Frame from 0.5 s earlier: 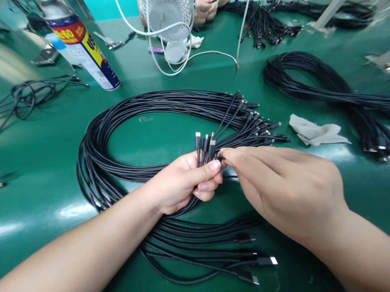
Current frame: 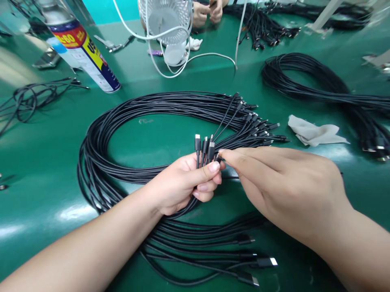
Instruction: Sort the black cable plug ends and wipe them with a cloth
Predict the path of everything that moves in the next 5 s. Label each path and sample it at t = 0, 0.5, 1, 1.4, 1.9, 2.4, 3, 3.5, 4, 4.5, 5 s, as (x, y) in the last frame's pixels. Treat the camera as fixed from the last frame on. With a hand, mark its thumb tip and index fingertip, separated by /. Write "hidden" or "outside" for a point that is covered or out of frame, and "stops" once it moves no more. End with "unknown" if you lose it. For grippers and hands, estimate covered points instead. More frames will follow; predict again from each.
small black scraping tool: hidden hidden hidden hidden hidden hidden (262, 149) (345, 180) (279, 138) (225, 160) hidden
left hand: (230, 165)/(218, 176) (229, 165)/(221, 171) (224, 164)/(224, 169) (223, 163)/(227, 169) (226, 164)/(223, 172) (227, 165)/(226, 170) (234, 173)/(231, 176) (232, 171)/(233, 175) (235, 177)/(216, 180) (236, 176)/(222, 173) (236, 176)/(218, 169)
right hand: (235, 164)/(226, 161) (237, 163)/(226, 160) (238, 161)/(228, 158) (243, 164)/(226, 158) (237, 162)/(228, 156) (241, 161)/(227, 154) (238, 146)/(239, 159) (312, 197)/(336, 205) (289, 142)/(278, 140) (240, 167)/(226, 159) (232, 168)/(223, 160)

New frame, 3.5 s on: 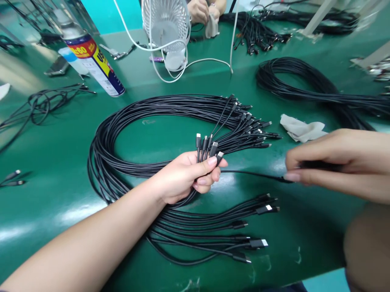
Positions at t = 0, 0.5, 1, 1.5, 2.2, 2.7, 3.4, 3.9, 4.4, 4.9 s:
small black scraping tool: (318, 165) (265, 133) (220, 153) hidden hidden hidden (236, 155) (256, 152) (233, 168) (246, 161)
left hand: (225, 162)/(227, 167) (227, 166)/(213, 171) (228, 165)/(218, 165) (229, 166)/(214, 161) (223, 163)/(213, 160) (225, 163)/(214, 160) (235, 171)/(221, 165) (230, 165)/(217, 167) (223, 157)/(221, 172) (223, 156)/(222, 171)
right hand: (290, 180)/(315, 189) (272, 135)/(265, 135) (233, 159)/(221, 152) (226, 160)/(219, 154) (228, 163)/(217, 152) (232, 163)/(217, 150) (218, 156)/(220, 166) (233, 152)/(232, 155) (223, 171)/(223, 177) (225, 165)/(223, 166)

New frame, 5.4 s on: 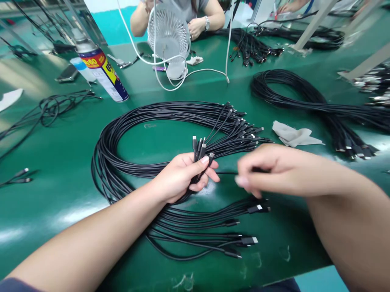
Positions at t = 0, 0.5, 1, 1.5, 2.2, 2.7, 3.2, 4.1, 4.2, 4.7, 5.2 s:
bunch of black cables: (200, 155) (203, 158) (202, 157) (210, 159) (201, 153) (201, 153) (202, 155) stops
small black scraping tool: (260, 170) (259, 159) (236, 161) (247, 155) (229, 151) hidden hidden hidden hidden hidden hidden
left hand: (216, 158)/(218, 168) (220, 163)/(223, 167) (218, 163)/(215, 161) (223, 169)/(222, 177) (215, 161)/(219, 164) (216, 162)/(217, 171) (219, 163)/(217, 170) (217, 165)/(215, 172) (216, 165)/(214, 172) (217, 166)/(215, 174) (216, 164)/(219, 167)
right hand: (235, 182)/(254, 197) (230, 173)/(238, 175) (213, 161)/(217, 168) (220, 154)/(223, 157) (233, 151)/(232, 159) (227, 162)/(218, 163) (227, 163)/(216, 159) (231, 161)/(216, 157) stops

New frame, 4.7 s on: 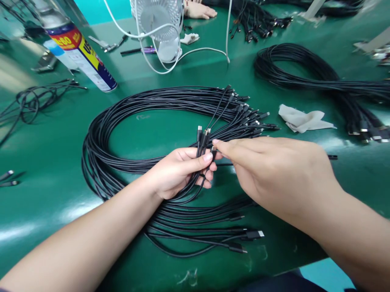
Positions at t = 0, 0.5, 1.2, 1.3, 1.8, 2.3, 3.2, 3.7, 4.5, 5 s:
bunch of black cables: (202, 147) (202, 147) (205, 149) (206, 149) (206, 150) (200, 149) (189, 150) (189, 150) (190, 149) (194, 150)
small black scraping tool: hidden hidden (244, 149) (244, 149) (245, 149) (250, 142) hidden hidden hidden (240, 146)
left hand: (219, 158)/(216, 166) (218, 156)/(221, 159) (223, 160)/(227, 164) (224, 161)/(229, 164) (224, 162)/(224, 168) (224, 161)/(213, 164) (228, 159)/(203, 156) (227, 162)/(202, 156) (224, 159)/(203, 155) (224, 163)/(206, 160)
right hand: (236, 153)/(217, 145) (234, 151)/(218, 146) (224, 149)/(219, 159) (224, 151)/(220, 161) (229, 149)/(222, 157) (233, 142)/(232, 147) (224, 153)/(215, 147) (225, 154)/(214, 146) (231, 152)/(214, 143) (220, 147)/(216, 154)

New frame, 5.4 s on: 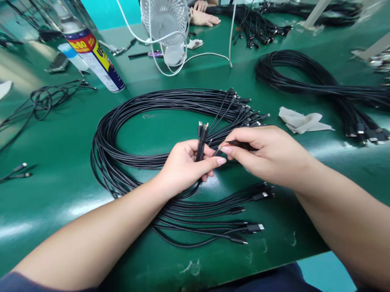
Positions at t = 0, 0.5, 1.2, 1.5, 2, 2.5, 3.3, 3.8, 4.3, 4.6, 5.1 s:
bunch of black cables: (201, 148) (202, 149) (202, 149) (202, 149) (203, 148) (202, 148) (197, 144) (198, 142) (202, 140) (209, 144) (203, 139)
small black scraping tool: (242, 145) (245, 147) (248, 148) (254, 143) (242, 151) (258, 135) (259, 138) (288, 171) (267, 150) (257, 141) (253, 137)
left hand: (227, 160)/(213, 158) (228, 160)/(212, 157) (227, 162)/(212, 158) (227, 161)/(211, 157) (232, 166)/(213, 161) (227, 163)/(212, 159) (228, 156)/(209, 153) (225, 151)/(210, 151) (219, 143)/(218, 153) (224, 149)/(223, 160) (214, 143)/(216, 154)
right hand: (225, 147)/(222, 154) (228, 148)/(221, 153) (232, 148)/(223, 153) (240, 142)/(241, 155) (219, 151)/(219, 157) (233, 138)/(235, 142) (225, 151)/(231, 151) (249, 167)/(255, 170) unknown

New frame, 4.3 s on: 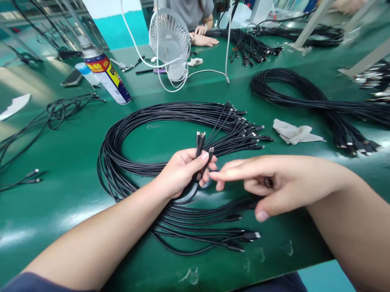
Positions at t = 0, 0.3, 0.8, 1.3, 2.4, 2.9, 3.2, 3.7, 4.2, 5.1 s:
bunch of black cables: (200, 150) (207, 153) (202, 149) (211, 153) (202, 152) stops
small black scraping tool: (258, 160) (250, 152) (247, 148) (253, 147) (228, 150) (220, 157) (221, 157) (220, 156) hidden hidden
left hand: (216, 153)/(215, 162) (220, 159)/(220, 168) (211, 153)/(213, 163) (223, 164)/(230, 170) (219, 160)/(219, 162) (220, 162)/(216, 166) stops

